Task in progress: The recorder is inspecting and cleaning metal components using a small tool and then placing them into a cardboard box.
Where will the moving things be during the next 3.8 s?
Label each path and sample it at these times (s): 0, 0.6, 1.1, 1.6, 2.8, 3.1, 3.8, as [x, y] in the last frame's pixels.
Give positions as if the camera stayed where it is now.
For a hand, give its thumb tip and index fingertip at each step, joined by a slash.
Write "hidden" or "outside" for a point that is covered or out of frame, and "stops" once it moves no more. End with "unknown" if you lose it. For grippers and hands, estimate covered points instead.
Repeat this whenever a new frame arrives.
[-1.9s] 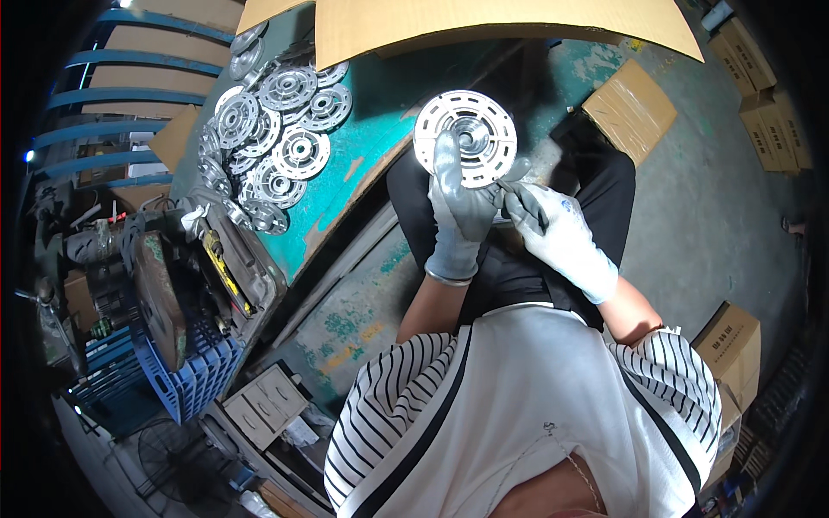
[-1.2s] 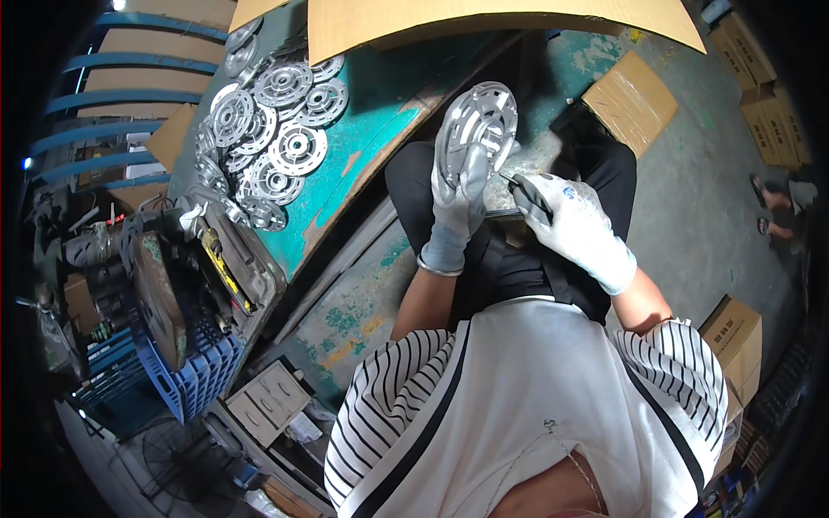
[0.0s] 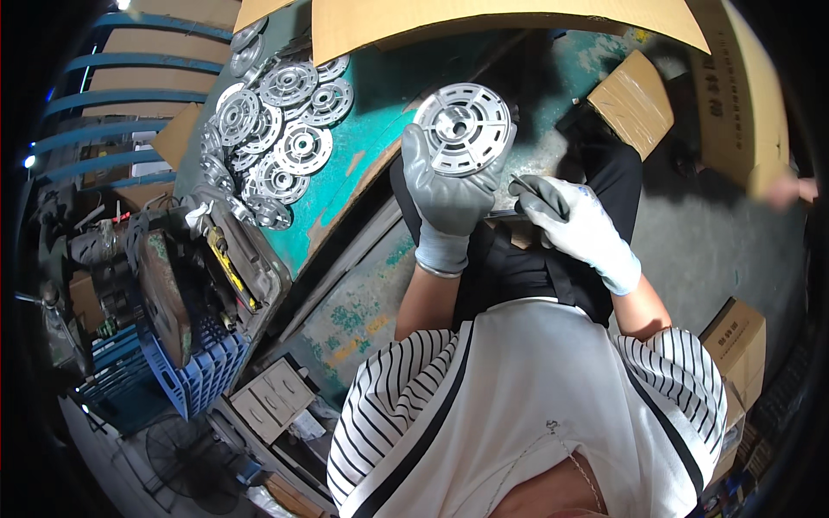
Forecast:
round slotted metal disc: [461, 128] [460, 137] [238, 106] [218, 107] stops
round slotted metal disc: hidden hidden outside outside outside [411, 9] [475, 118]
small metal scraper tool: [527, 185] [547, 177] [550, 177] [548, 162] [580, 171] [585, 156] [552, 141]
left hand: [403, 131]/[456, 99] [375, 156]/[444, 104] [259, 96]/[238, 84] outside outside outside [400, 130]/[451, 82]
right hand: [528, 207]/[524, 186] [539, 192]/[544, 165] [545, 186]/[546, 165] [539, 176]/[543, 156] [575, 184]/[576, 158] [593, 161]/[576, 136] [538, 146]/[532, 125]

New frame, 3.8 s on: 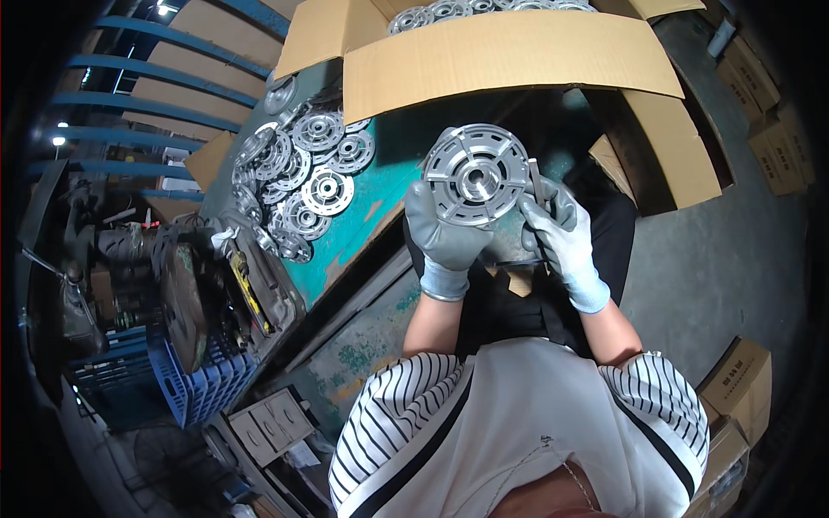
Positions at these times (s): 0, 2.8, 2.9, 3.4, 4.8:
round slotted metal disc: [475, 175] [474, 182] [473, 183] [478, 193] [475, 179]
small metal scraper tool: [538, 194] [500, 229] [500, 230] [513, 215] [516, 225]
left hand: [408, 185]/[452, 145] [446, 213]/[470, 189] [449, 215]/[470, 191] [463, 223]/[464, 191] [488, 195]/[471, 169]
right hand: [524, 199]/[521, 181] [504, 248]/[501, 225] [504, 249]/[501, 226] [508, 218]/[510, 225] [522, 239]/[515, 218]

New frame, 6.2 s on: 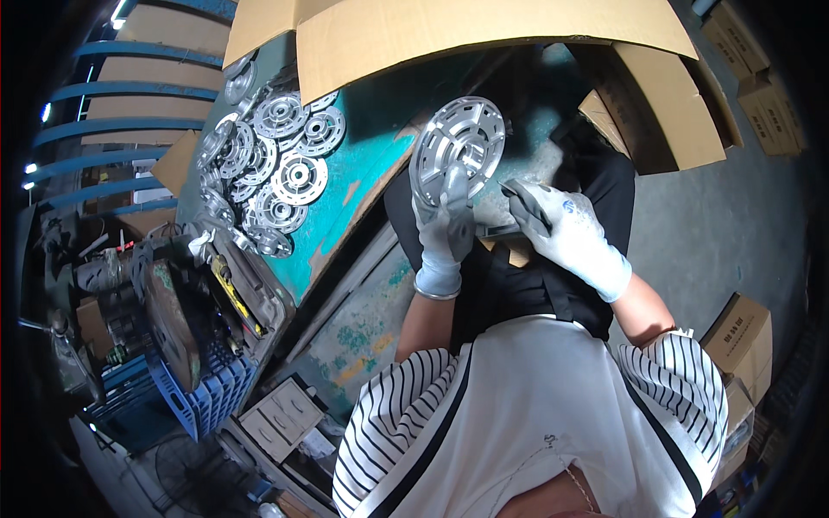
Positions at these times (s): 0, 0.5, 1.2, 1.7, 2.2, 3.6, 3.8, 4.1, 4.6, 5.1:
round slotted metal disc: [457, 152] [457, 154] [231, 146] [215, 144] stops
round slotted metal disc: hidden hidden outside outside outside outside outside [415, 135] [469, 161] [470, 141]
small metal scraper tool: [517, 198] [518, 212] [543, 203] [414, 117] [482, 156] [542, 149] [555, 157] [562, 151] [565, 184] [532, 212]
left hand: [464, 198]/[461, 172] [478, 203]/[446, 171] [246, 131]/[223, 121] [371, 133]/[338, 100] [323, 93]/[316, 73] outside outside [393, 147]/[407, 116] [396, 168]/[450, 137] [414, 151]/[463, 121]
right hand: [520, 209]/[513, 188] [521, 224]/[520, 210] [538, 209]/[528, 192] [406, 120]/[404, 121] [474, 137]/[465, 129] [533, 147]/[523, 140] [546, 145]/[534, 139] [565, 148]/[537, 129] [567, 174]/[541, 166] [531, 206]/[510, 202]

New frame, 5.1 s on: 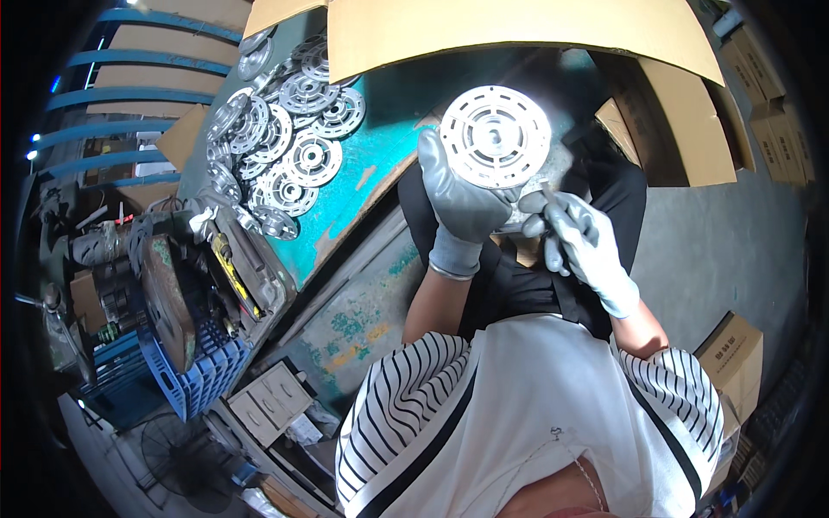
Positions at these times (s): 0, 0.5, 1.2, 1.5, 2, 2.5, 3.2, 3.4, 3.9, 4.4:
small metal scraper tool: [553, 214] [526, 198] [527, 204] [524, 204] [551, 206] [564, 182] [570, 173] [571, 170] [520, 186] [519, 192]
left hand: [443, 141]/[493, 117] [487, 149]/[499, 131] [495, 160]/[502, 143] [482, 149]/[497, 135] [496, 175]/[483, 142] [463, 181]/[479, 132] [461, 131]/[509, 113] [456, 138]/[487, 112] [472, 140]/[501, 121] [487, 153]/[529, 162]
right hand: [554, 208]/[533, 201] [529, 214]/[525, 194] [526, 219]/[522, 198] [523, 218]/[518, 197] [542, 200]/[538, 177] [549, 164]/[542, 163] [564, 144]/[546, 140] [565, 151]/[548, 155] [520, 201]/[517, 181] [518, 205]/[514, 190]

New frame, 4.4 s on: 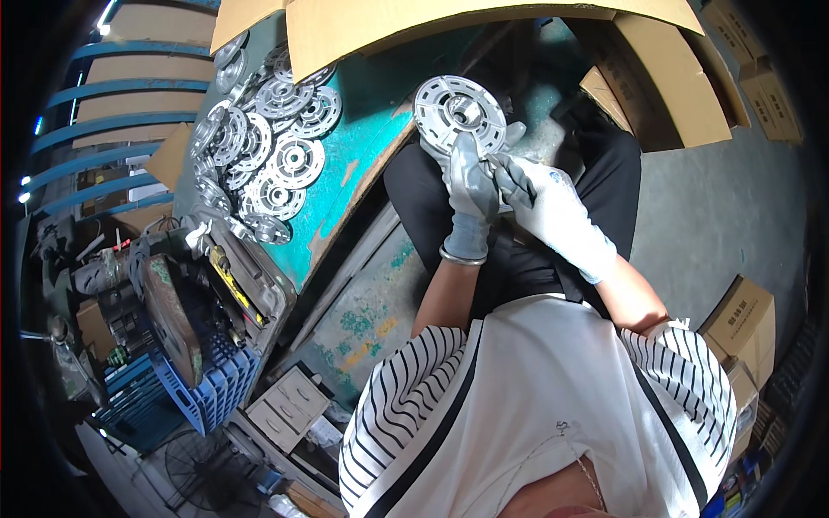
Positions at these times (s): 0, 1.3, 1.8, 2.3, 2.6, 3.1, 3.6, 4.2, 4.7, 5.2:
round slotted metal disc: [460, 118] [451, 121] [456, 125] [455, 126] [456, 126] [457, 126] [462, 131] [459, 129] [452, 130] [446, 127]
small metal scraper tool: [501, 168] [493, 171] [508, 170] [508, 170] [508, 169] [506, 173] [506, 175] [518, 159] [520, 159] [540, 155]
left hand: [461, 131]/[507, 136] [451, 139]/[486, 127] [438, 130]/[490, 115] [448, 136]/[497, 128] [451, 138]/[499, 131] [464, 140]/[506, 146] [462, 147]/[485, 128] [488, 164]/[482, 136] [440, 148]/[483, 117] [467, 161]/[446, 138]
right hand: [501, 182]/[496, 167] [496, 189]/[493, 167] [506, 189]/[502, 161] [506, 189]/[501, 160] [508, 192]/[502, 161] [509, 196]/[500, 165] [504, 197]/[497, 171] [503, 172]/[511, 167] [512, 175]/[508, 171] [525, 168]/[516, 150]

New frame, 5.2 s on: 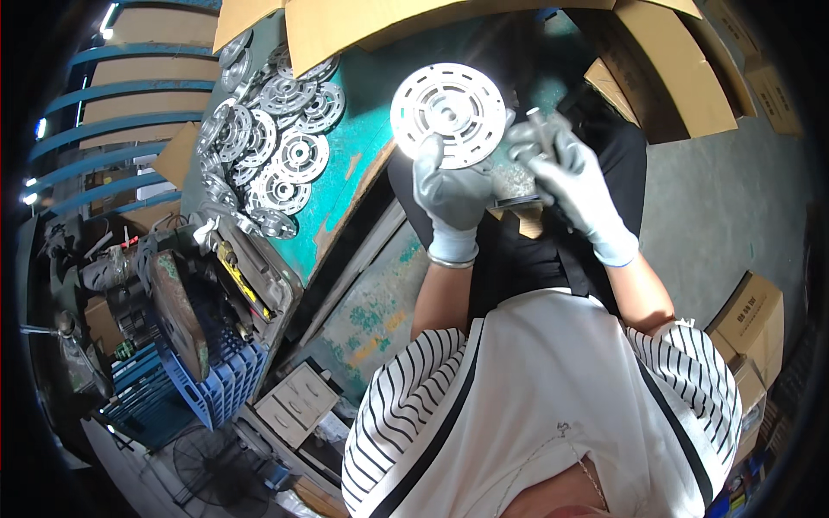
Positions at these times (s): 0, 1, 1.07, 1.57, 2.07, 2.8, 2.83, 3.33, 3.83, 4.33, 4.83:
round slotted metal disc: [448, 115] [462, 131] [464, 132] [468, 131] [436, 126] [228, 114] [225, 118] [211, 127] stops
round slotted metal disc: hidden hidden hidden hidden hidden outside outside [402, 17] [443, 120] [455, 127] [459, 124]
small metal scraper tool: [544, 142] [517, 169] [517, 171] [523, 176] [540, 166] [529, 98] [528, 94] [508, 22] [577, 111] [561, 155] [513, 181]
left hand: [471, 150]/[449, 127] [527, 148]/[468, 118] [516, 152]/[465, 125] [494, 157]/[465, 125] [471, 150]/[436, 108] [268, 91]/[232, 62] [266, 90]/[225, 64] [341, 130]/[406, 64] [452, 130]/[437, 106] [514, 136]/[473, 111] [406, 142]/[453, 99]
right hand: [528, 156]/[519, 138] [517, 187]/[521, 183] [516, 190]/[521, 185] [525, 189]/[521, 183] [539, 168]/[526, 161] outside outside [506, 18]/outside [575, 119]/[552, 109] [570, 156]/[542, 153] [523, 197]/[505, 189]

